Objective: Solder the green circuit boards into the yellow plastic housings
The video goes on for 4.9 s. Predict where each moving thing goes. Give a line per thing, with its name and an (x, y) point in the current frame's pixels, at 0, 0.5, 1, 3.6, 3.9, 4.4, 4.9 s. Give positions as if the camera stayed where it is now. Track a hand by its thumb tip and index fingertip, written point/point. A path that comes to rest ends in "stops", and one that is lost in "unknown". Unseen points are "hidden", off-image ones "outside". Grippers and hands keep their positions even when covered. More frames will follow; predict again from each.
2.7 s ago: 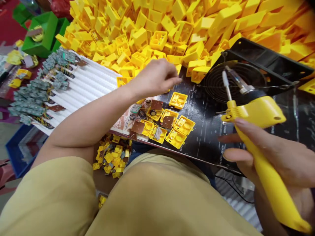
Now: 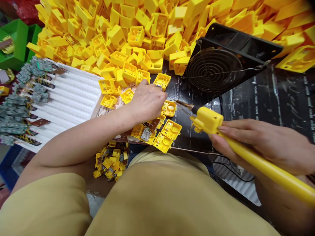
yellow soldering gun: (222, 123) (212, 123) (209, 130) (213, 127) (193, 95) (171, 88) (175, 115)
yellow plastic housing: (162, 81) (162, 81) (162, 81) (162, 81) (162, 81) (167, 107) (163, 126)
yellow plastic housing: (127, 96) (127, 96) (127, 96) (127, 96) (136, 99) (151, 104) (149, 120)
left hand: (157, 102)/(157, 104) (160, 101)/(157, 106) (156, 108)/(156, 111) unknown

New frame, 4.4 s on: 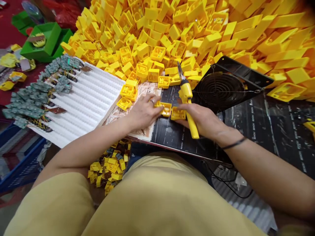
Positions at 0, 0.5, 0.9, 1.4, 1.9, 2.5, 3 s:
yellow soldering gun: (187, 97) (187, 120) (202, 119) (228, 125) (211, 123) (222, 110) (186, 94)
yellow plastic housing: (178, 113) (174, 129) (181, 129) (203, 132) (199, 136) (194, 136) (194, 136)
yellow plastic housing: (165, 109) (163, 122) (180, 132) stops
yellow plastic housing: hidden hidden (134, 134) (164, 123) (165, 128) stops
yellow plastic housing: hidden hidden hidden hidden (135, 135) (179, 108) (181, 112)
yellow plastic housing: hidden hidden hidden (151, 94) (151, 94) (151, 94) (158, 99)
left hand: (160, 113)/(161, 109) (166, 131)/(167, 111) (161, 108)/(163, 91) (165, 128)/(163, 115) (132, 143)/(137, 127) (168, 103)/(182, 107) (158, 105)/(165, 95)
right hand: (175, 118)/(175, 109) (175, 139)/(177, 130) (180, 137)/(185, 128) (197, 141)/(203, 132) (194, 142)/(194, 133) (190, 135)/(196, 122) (181, 116)/(179, 107)

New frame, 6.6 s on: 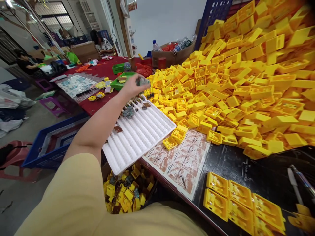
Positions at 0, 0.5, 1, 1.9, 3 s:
yellow soldering gun: hidden hidden outside outside (272, 208)
green circuit board with wires: hidden hidden hidden outside (194, 194)
left hand: (151, 86)/(144, 81) (145, 107)/(143, 107) (186, 136)/(181, 134) outside (209, 190)/(207, 187)

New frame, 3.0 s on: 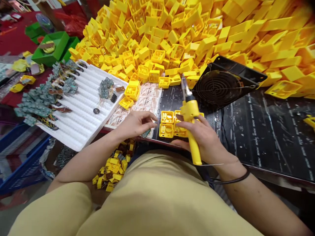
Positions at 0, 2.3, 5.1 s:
yellow soldering gun: (190, 115) (211, 143) (211, 111)
left hand: (156, 124)/(156, 124) (157, 130)/(157, 132) (124, 54)/(118, 61)
right hand: (173, 139)/(175, 126) (220, 155)/(222, 151) (193, 124)/(191, 123)

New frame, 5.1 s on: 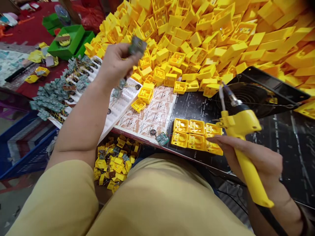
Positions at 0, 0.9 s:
yellow soldering gun: (240, 128) (219, 110)
green circuit board with wires: (137, 46) (188, 117)
left hand: (148, 56)/(138, 61) (183, 113)/(184, 112)
right hand: (215, 139)/(212, 137) (188, 123)/(198, 120)

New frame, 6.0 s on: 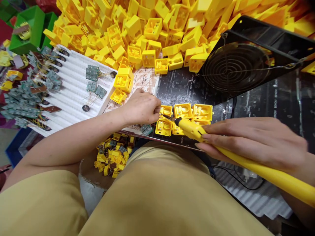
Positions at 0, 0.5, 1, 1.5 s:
yellow soldering gun: (194, 130) (206, 112) (216, 95) (186, 94)
left hand: (156, 112)/(153, 115) (156, 111)/(156, 110) (131, 117)/(138, 111) (126, 113)/(127, 112)

